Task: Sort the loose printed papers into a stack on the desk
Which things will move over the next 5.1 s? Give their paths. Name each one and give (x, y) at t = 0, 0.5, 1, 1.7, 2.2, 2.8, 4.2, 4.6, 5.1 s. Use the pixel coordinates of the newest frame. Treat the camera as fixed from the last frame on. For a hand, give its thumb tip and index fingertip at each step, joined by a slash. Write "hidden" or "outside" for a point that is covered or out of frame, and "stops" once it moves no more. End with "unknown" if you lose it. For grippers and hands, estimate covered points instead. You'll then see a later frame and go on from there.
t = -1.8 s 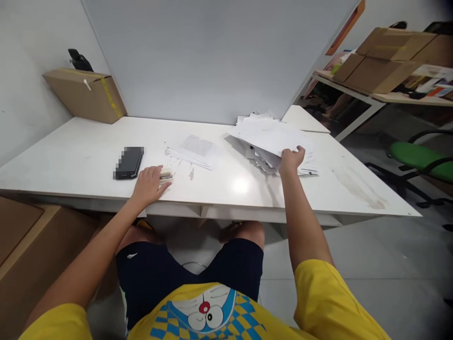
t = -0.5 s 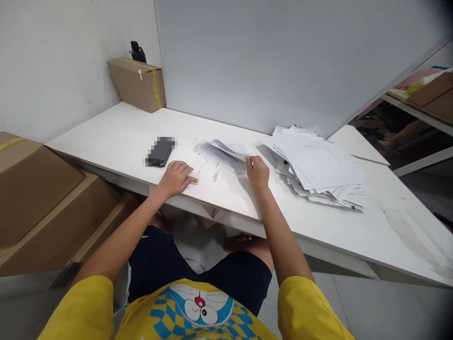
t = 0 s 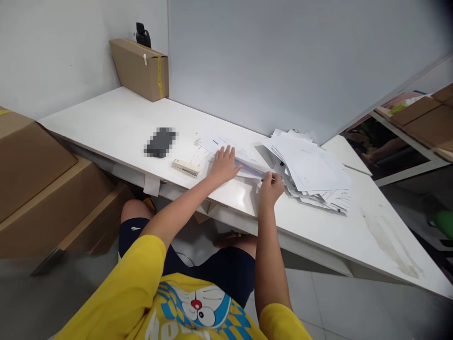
paper sheets with a dense text block: (242, 159) (246, 156) (250, 155) (250, 160) (245, 171) (243, 174) (244, 206) (242, 211) (238, 209)
left hand: (239, 168)/(233, 153) (227, 156)/(213, 141) (231, 143)/(219, 137) (224, 154)/(218, 143) (229, 178)/(223, 163) (225, 202)/(227, 187) (210, 204)/(213, 198) (209, 207)/(207, 207) (209, 210)/(206, 211)
right hand: (271, 173)/(266, 177) (286, 174)/(272, 176) (291, 175)/(269, 177) (272, 169)/(265, 167) (266, 179)/(267, 168) (267, 181)/(262, 170) (262, 230)/(273, 222) (264, 235)/(267, 224) (263, 233)/(269, 219)

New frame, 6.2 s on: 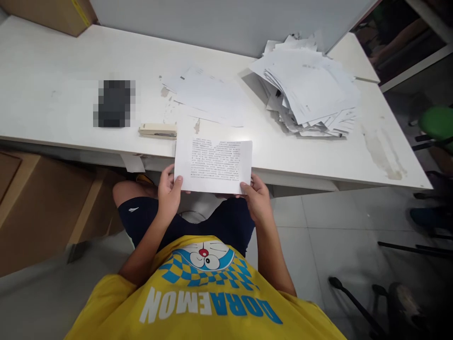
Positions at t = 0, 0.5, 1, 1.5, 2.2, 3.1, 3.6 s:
cream stapler: (158, 130) (158, 130) (158, 130) (158, 130) (159, 143) (152, 149) (150, 150)
paper sheets with a dense text block: (214, 163) (213, 158) (212, 157) (209, 159) (207, 164) (199, 173) (207, 170)
left hand: (183, 175)/(178, 166) (184, 174)/(179, 156) (180, 168)/(177, 154) (168, 167)/(158, 149) (165, 160)/(173, 139) (157, 144)/(161, 144) (162, 152)/(160, 141)
right hand: (240, 181)/(240, 170) (240, 175)/(241, 162) (237, 176)/(238, 163) (235, 175)/(236, 161) (237, 177)/(235, 165) (232, 185)/(228, 172) (238, 184)/(235, 172)

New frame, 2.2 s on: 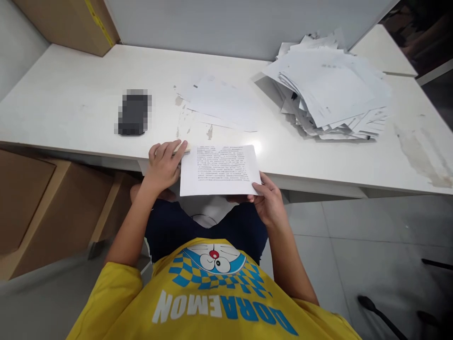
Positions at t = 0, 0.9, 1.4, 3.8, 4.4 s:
cream stapler: (173, 149) (167, 155) (166, 155) (169, 148) (168, 156)
paper sheets with a dense text block: (220, 169) (212, 178) (221, 176) hidden (330, 91)
left hand: (179, 165)/(187, 144) (172, 150)/(176, 150) (176, 158)/(174, 147) (183, 156)/(176, 139) (180, 149)/(174, 144)
right hand: (251, 182)/(249, 169) (246, 190)/(241, 177) (253, 190)/(249, 177) unknown

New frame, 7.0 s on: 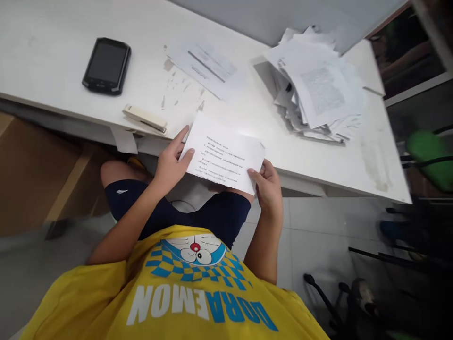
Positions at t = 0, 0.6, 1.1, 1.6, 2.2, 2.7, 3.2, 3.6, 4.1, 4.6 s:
cream stapler: (145, 118) (145, 118) (147, 135) (145, 151) (143, 160) (148, 113) (156, 72) (147, 74) stops
paper sheets with spaced text lines: (223, 155) (192, 165) (191, 168) (194, 186) (190, 189) (235, 145) (317, 74) stops
printed form sheets with a dark stripe: (205, 64) (205, 64) (205, 64) (205, 64) (205, 64) (205, 64) (205, 64) (205, 64) (216, 71) (259, 48)
left hand: (193, 150)/(186, 128) (143, 146)/(143, 131) (165, 143)/(163, 125) (153, 151)/(153, 149) (146, 157)/(148, 159) (163, 125)/(159, 100) (168, 97)/(161, 81) (167, 96)/(160, 89) (173, 98)/(171, 95) (220, 99)/(214, 84)
right hand: (249, 168)/(251, 158) (224, 171)/(228, 158) (224, 175)/(225, 165) (221, 188)/(221, 175) (214, 189)/(212, 179) (265, 159)/(271, 151) (325, 96)/(350, 94) (211, 97)/(219, 82) (226, 97)/(228, 93) (254, 84)/(250, 89)

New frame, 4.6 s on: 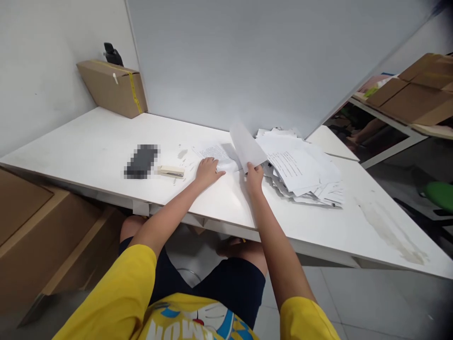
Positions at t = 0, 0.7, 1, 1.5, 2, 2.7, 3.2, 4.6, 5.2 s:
printed form sheets with a dark stripe: (247, 147) (228, 162) (230, 162) (229, 163) (230, 159) (224, 164) (223, 161) (240, 184) (235, 185)
left hand: (225, 173)/(219, 163) (230, 167)/(227, 169) (231, 171)/(226, 165) (227, 163)/(220, 164) (227, 166)/(224, 160) (191, 157)/(189, 153) (156, 155)/(138, 151) (203, 184)/(214, 185) (201, 184)/(215, 180)
right hand: (249, 164)/(247, 166) (244, 168)/(238, 164) (244, 169)/(237, 163) (238, 173)/(230, 164) (246, 164)/(239, 161) (248, 170)/(244, 167) (248, 172)/(243, 169) (261, 176)/(261, 176) (257, 177)/(256, 177)

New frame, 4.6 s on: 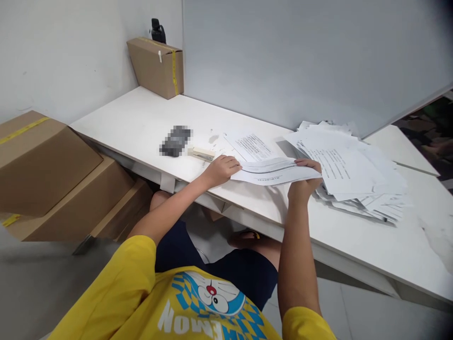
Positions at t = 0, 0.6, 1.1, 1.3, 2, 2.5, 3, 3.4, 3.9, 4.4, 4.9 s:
cream stapler: (202, 153) (202, 153) (202, 153) (202, 153) (202, 153) (199, 145) (203, 151) (207, 143) (206, 145) stops
printed form sheets with a dark stripe: (273, 171) (265, 173) (275, 157) (271, 156) (258, 153) (249, 154) (243, 167) (243, 161) (244, 162) (333, 141) (341, 161)
left hand: (231, 167)/(241, 170) (229, 167)/(244, 165) (235, 167)/(240, 147) (240, 170)/(232, 139) (233, 155)/(226, 133) (224, 148)/(227, 130) (206, 157)/(212, 144) (209, 150)/(212, 140) (211, 151)/(210, 144) (210, 151)/(209, 141) (212, 154)/(211, 143)
right hand: (298, 166)/(298, 167) (290, 168)/(289, 169) (295, 167)/(303, 161) (294, 166)/(301, 160) (279, 165)/(282, 155) (273, 168)/(274, 156) (267, 177)/(267, 163) (268, 173)/(268, 162) (268, 174)/(268, 163) (328, 169)/(348, 168) (332, 179)/(374, 185)

